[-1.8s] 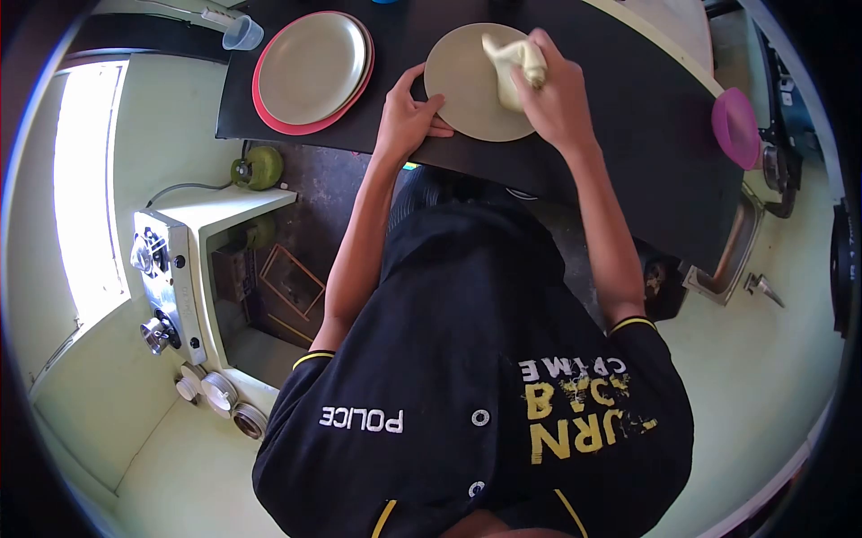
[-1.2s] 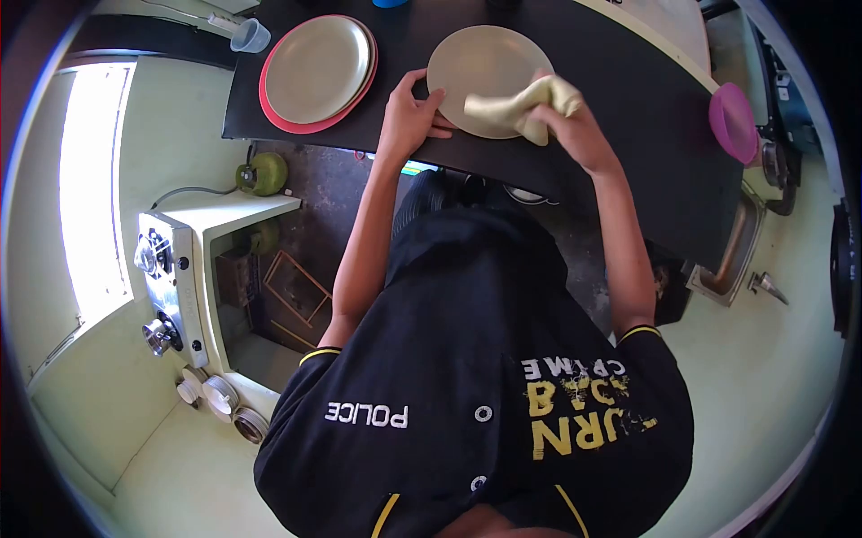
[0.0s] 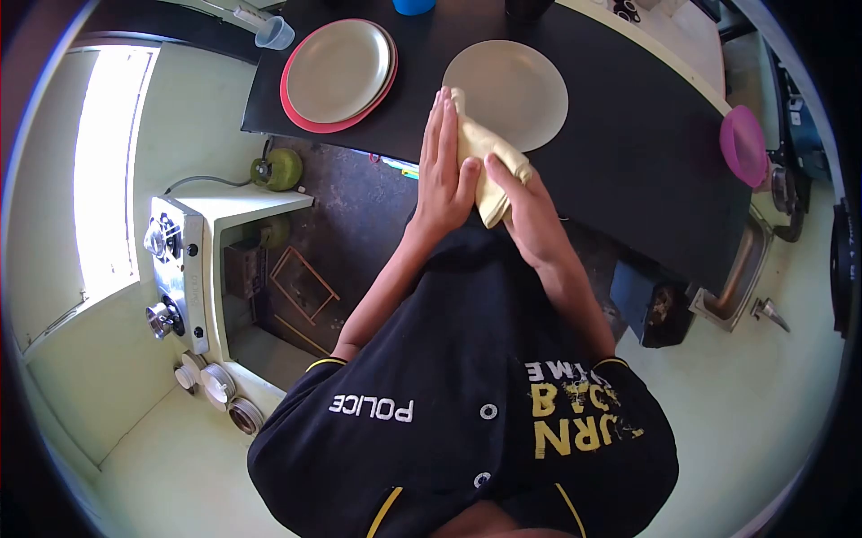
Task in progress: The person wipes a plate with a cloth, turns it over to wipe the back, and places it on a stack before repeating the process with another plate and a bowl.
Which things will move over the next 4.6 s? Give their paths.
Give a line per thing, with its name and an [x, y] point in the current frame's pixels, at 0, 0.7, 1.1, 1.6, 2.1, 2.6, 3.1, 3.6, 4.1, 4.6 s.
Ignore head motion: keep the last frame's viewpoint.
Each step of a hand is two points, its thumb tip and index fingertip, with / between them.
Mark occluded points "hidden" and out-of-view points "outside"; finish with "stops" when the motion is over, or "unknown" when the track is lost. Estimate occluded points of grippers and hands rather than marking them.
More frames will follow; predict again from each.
beige plate: [506, 95] [506, 95] [506, 92] [530, 105] [519, 123] [504, 95] [508, 54] [506, 77] [483, 58] [509, 140]
yellow cloth: [488, 155] [406, 153] [430, 128] [418, 98] [435, 69] [411, 94] [396, 84] [399, 81] [337, 84] [410, 79]
left hand: [480, 153]/[448, 96] [384, 136]/[410, 118] [410, 106]/[438, 99] [397, 82]/[431, 67] [411, 58]/[463, 49] [406, 118]/[453, 75] [391, 81]/[437, 56] [379, 80]/[428, 53] [376, 92]/[401, 59] [394, 77]/[441, 63]
right hand: [487, 155]/[468, 137] [548, 108]/[572, 87] [542, 97]/[566, 89] [578, 100]/[568, 96] [565, 93]/[553, 91] [553, 81]/[532, 74] [587, 81]/[573, 68] [561, 81]/[543, 71] [567, 92]/[540, 71] [559, 97]/[537, 103]

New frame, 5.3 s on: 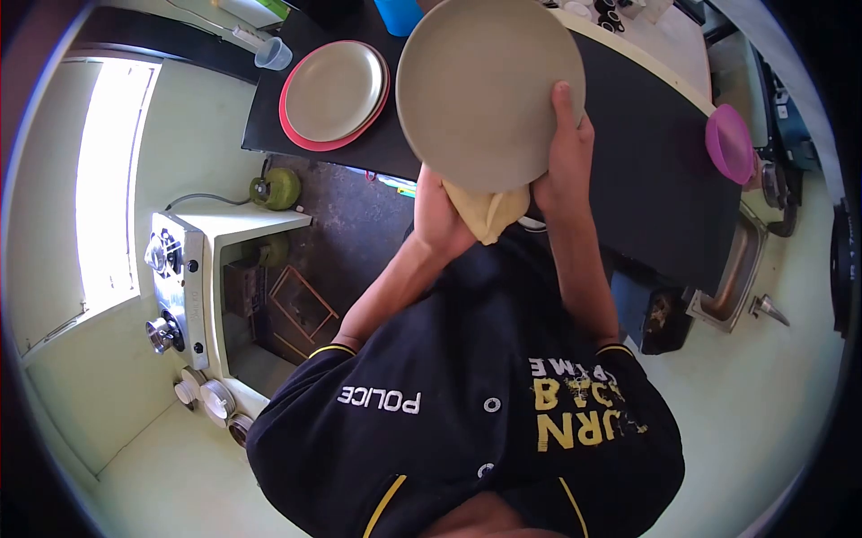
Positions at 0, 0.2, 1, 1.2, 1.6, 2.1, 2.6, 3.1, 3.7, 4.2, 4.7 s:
beige plate: [490, 91] [478, 129] [526, 144] [575, 111] [550, 107] [611, 110] [505, 131] [425, 107] [392, 112] [407, 125] [421, 139]
yellow cloth: [488, 210] [507, 230] [430, 136] [418, 142] [472, 165] [507, 143] [492, 194] [484, 163] [536, 115] [454, 169] [464, 115]
left hand: [442, 136]/[487, 120] [453, 158]/[493, 146] [388, 111]/[442, 91] [378, 117]/[420, 97] [458, 136]/[460, 117] [492, 102]/[474, 86] [469, 98]/[495, 96] [358, 120]/[390, 94] [364, 131]/[362, 111] [372, 126]/[380, 114] [407, 144]/[413, 132]
right hand: [564, 83]/[538, 79] [535, 91]/[507, 96] [578, 117]/[554, 122] [633, 113]/[620, 112] [598, 116]/[594, 110] [645, 143]/[643, 130] [512, 165]/[508, 141] [479, 145]/[517, 107] [543, 99]/[538, 88] [442, 192]/[427, 171] [482, 119]/[461, 84]

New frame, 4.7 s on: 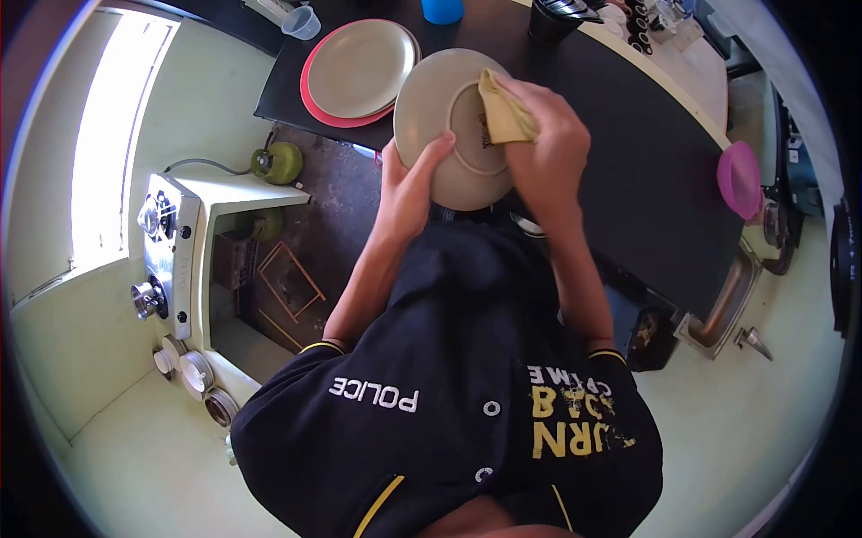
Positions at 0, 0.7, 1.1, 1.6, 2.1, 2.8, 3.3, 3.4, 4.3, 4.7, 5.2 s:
beige plate: [461, 129] [449, 146] [423, 134] [353, 53] [360, 65] stops
yellow cloth: [505, 112] [509, 134] [496, 174] [560, 206] [566, 204] [547, 175] [462, 145] [450, 145] [373, 87] [329, 28] [325, 84]
left hand: [442, 132]/[448, 121] [402, 122]/[421, 111] [394, 122]/[402, 115] [373, 85]/[379, 40] [383, 83]/[391, 52] [413, 96]/[382, 53] [445, 124]/[437, 112] [440, 136]/[424, 117] [376, 123]/[328, 98] [376, 104]/[296, 79] [378, 102]/[293, 85]
right hand: [522, 119]/[508, 80] [510, 147]/[493, 121] [498, 152]/[487, 128] [583, 169]/[564, 155] [586, 168]/[569, 158] [564, 142]/[552, 135] [481, 125]/[459, 119] [463, 144]/[448, 134] [369, 80]/[377, 69] [342, 26]/[328, 15] [331, 82]/[315, 78]

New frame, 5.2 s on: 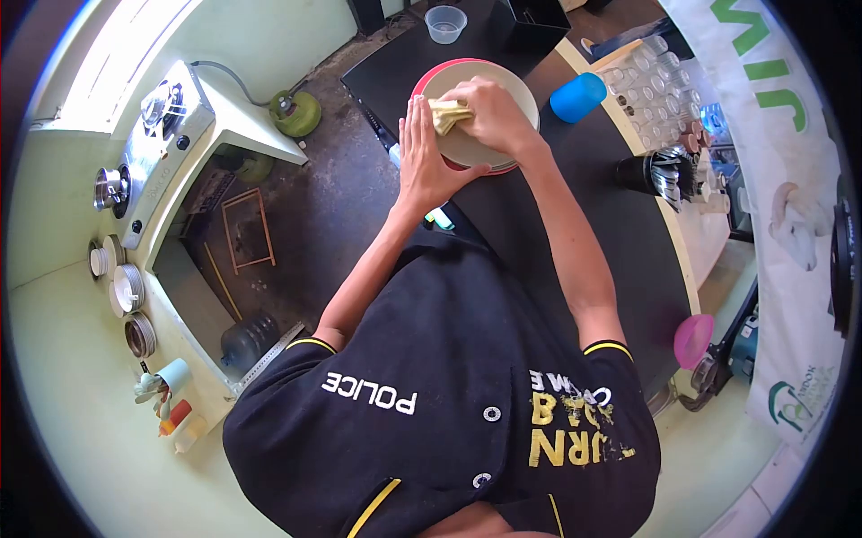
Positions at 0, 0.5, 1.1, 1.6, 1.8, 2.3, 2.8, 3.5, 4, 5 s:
yellow cloth: [448, 114] [495, 97] [484, 90] [502, 98] [507, 131] [482, 69] [522, 175] [548, 451] [613, 452] [588, 465]
pink plastic bowl: [694, 342] [694, 342] [694, 342] [694, 342] [694, 342] [694, 342] [694, 342] [694, 342] [694, 342] [683, 393]
left hand: [486, 167]/[423, 96] [489, 168]/[418, 97] [486, 169]/[415, 96] [484, 168]/[418, 95] [482, 167]/[420, 94] [478, 170]/[419, 98] [488, 208]/[451, 136] [565, 433]/[571, 444] [599, 457]/[623, 446] [695, 380]/[699, 372]
right hand: [456, 117]/[443, 102] [506, 97]/[498, 87] [495, 96]/[489, 77] [517, 101]/[504, 84] [526, 135]/[521, 127] [493, 77]/[490, 59] [522, 167]/[526, 152] [558, 464]/[571, 453] [590, 465]/[604, 448] [584, 494]/[594, 464]

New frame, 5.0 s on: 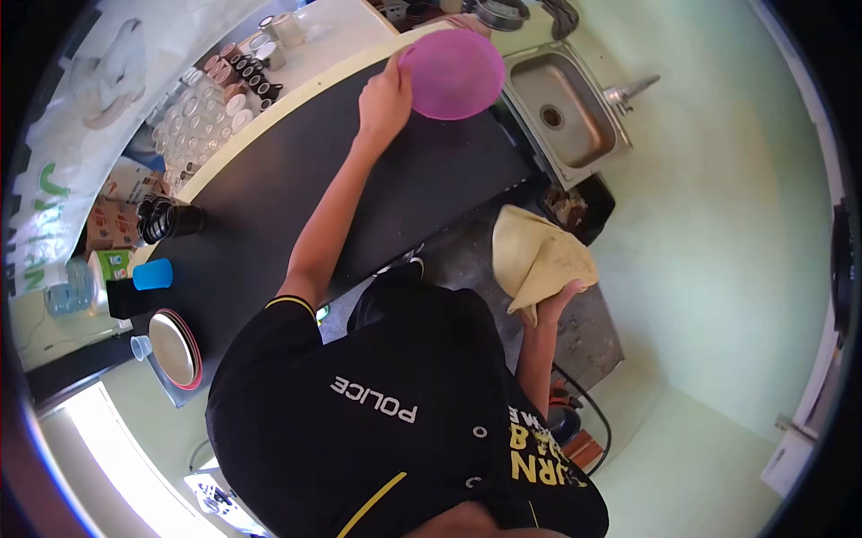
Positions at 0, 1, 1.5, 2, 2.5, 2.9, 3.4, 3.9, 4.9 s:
yellow cloth: [539, 260] [595, 337] [544, 362] [569, 387] [609, 386] [596, 395] [587, 316] [563, 320] [469, 307]
pink plastic bowl: [451, 74] [558, 203] [561, 321] [570, 345] [585, 358] [562, 364] [553, 294] [510, 312] [484, 339]
left hand: [407, 66]/[406, 55] [538, 219]/[539, 204] [557, 332]/[552, 318] [560, 347]/[571, 330] [566, 360]/[611, 349] [555, 350]/[597, 341] [550, 328]/[558, 291] [497, 317]/[526, 288] [443, 324]/[466, 311]
right hand: [583, 284]/[557, 235] [626, 339]/[608, 318] [577, 325]/[556, 313] [604, 346]/[586, 340] [625, 356]/[605, 349] [614, 352]/[588, 350] [587, 320]/[566, 293] [542, 359]/[547, 322] [484, 310]/[473, 306]

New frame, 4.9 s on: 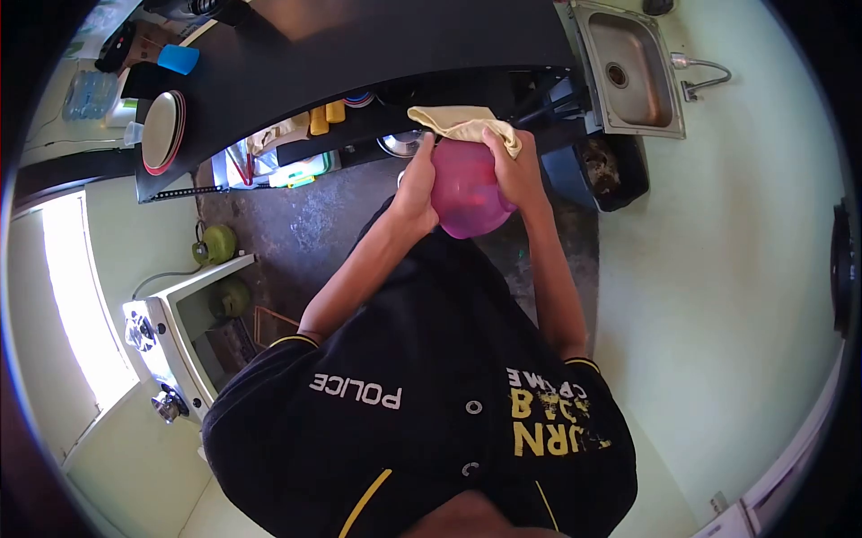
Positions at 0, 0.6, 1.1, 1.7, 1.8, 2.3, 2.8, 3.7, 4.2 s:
yellow cloth: [469, 126] [443, 153] [545, 160] [329, 75] [321, 69] [301, 80] [415, 66] [279, 57] [278, 41]
pink plastic bowl: [471, 186] [462, 219] [369, 107] [357, 73] [355, 67] [343, 34] [292, 70] [298, 100] [279, 93]
left hand: [433, 135]/[463, 139] [422, 142]/[450, 138] [312, 99]/[349, 80] [290, 71]/[333, 51] [279, 68]/[319, 45] [286, 66]/[308, 52] [257, 67]/[291, 59] [266, 73]/[295, 80] [253, 82]/[274, 111]
right hand: [484, 133]/[473, 131] [448, 193]/[430, 180] [615, 131]/[577, 116] [323, 122]/[314, 106] [311, 122]/[305, 109] [308, 136]/[310, 121] [448, 5]/[418, 25] [292, 64]/[280, 41] [285, 49]/[276, 29]

